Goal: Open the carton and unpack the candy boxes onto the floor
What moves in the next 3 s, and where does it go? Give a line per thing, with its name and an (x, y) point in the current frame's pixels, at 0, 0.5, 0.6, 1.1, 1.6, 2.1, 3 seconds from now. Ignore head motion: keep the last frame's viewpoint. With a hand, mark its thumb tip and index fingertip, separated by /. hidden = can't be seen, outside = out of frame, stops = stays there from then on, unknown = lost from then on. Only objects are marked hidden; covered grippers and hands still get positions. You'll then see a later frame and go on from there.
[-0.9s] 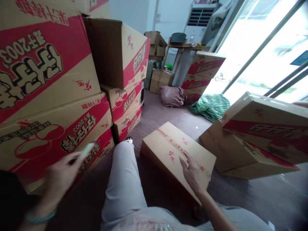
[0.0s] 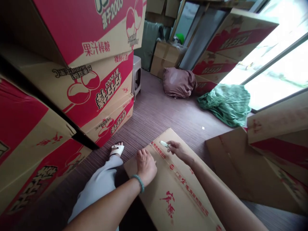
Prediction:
brown cardboard candy carton with red print: (173, 189) (173, 188) (174, 187) (173, 180) (173, 179) (175, 179) (176, 181)
small pale green box cutter: (165, 145) (168, 151) (168, 155) (161, 139) (149, 142) (157, 136) (164, 132)
left hand: (154, 161)/(147, 152) (150, 156)/(146, 151) (150, 157)/(147, 152) (145, 152)/(142, 149) (146, 154)/(141, 149) (147, 153)/(143, 151) (149, 153)/(146, 152)
right hand: (168, 148)/(166, 148) (168, 150)/(167, 144) (174, 155)/(166, 145) (165, 141)/(159, 141) (150, 142)/(151, 144) (156, 134)/(158, 137) (165, 132)/(164, 134)

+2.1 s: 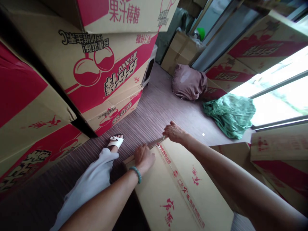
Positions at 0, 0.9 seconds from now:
small pale green box cutter: (164, 137) (173, 134)
right hand: (164, 135)/(165, 138) (174, 134)/(172, 136)

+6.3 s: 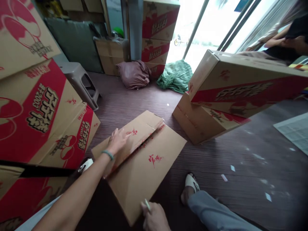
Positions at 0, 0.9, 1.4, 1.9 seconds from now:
left hand: (129, 134)/(123, 129) (121, 157)/(117, 140) (120, 141)/(116, 132) (123, 138)/(118, 129)

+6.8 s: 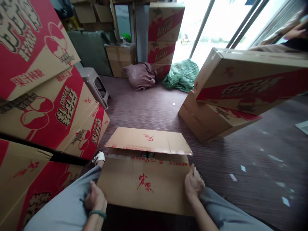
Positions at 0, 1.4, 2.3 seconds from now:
brown cardboard candy carton with red print: (146, 170) (143, 174) (146, 149)
small pale green box cutter: (194, 170) (175, 197) (163, 130)
left hand: (91, 181)/(95, 196) (98, 183)/(88, 179) (126, 158)/(123, 150)
right hand: (193, 167)/(189, 172) (175, 210)/(179, 202) (168, 128)/(160, 120)

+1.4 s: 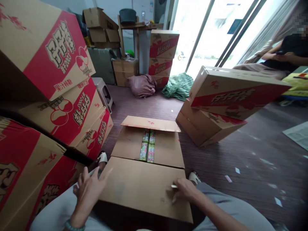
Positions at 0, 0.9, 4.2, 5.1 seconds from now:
brown cardboard candy carton with red print: (147, 166) (149, 150) (149, 152) (148, 155)
small pale green box cutter: (174, 187) (163, 130) (181, 154) (182, 155)
left hand: (111, 170)/(101, 167) (131, 154)/(128, 147) (110, 132)/(113, 124) unknown
right hand: (175, 197)/(178, 191) (168, 128)/(161, 122) (182, 152)/(181, 151) (181, 153)/(181, 150)

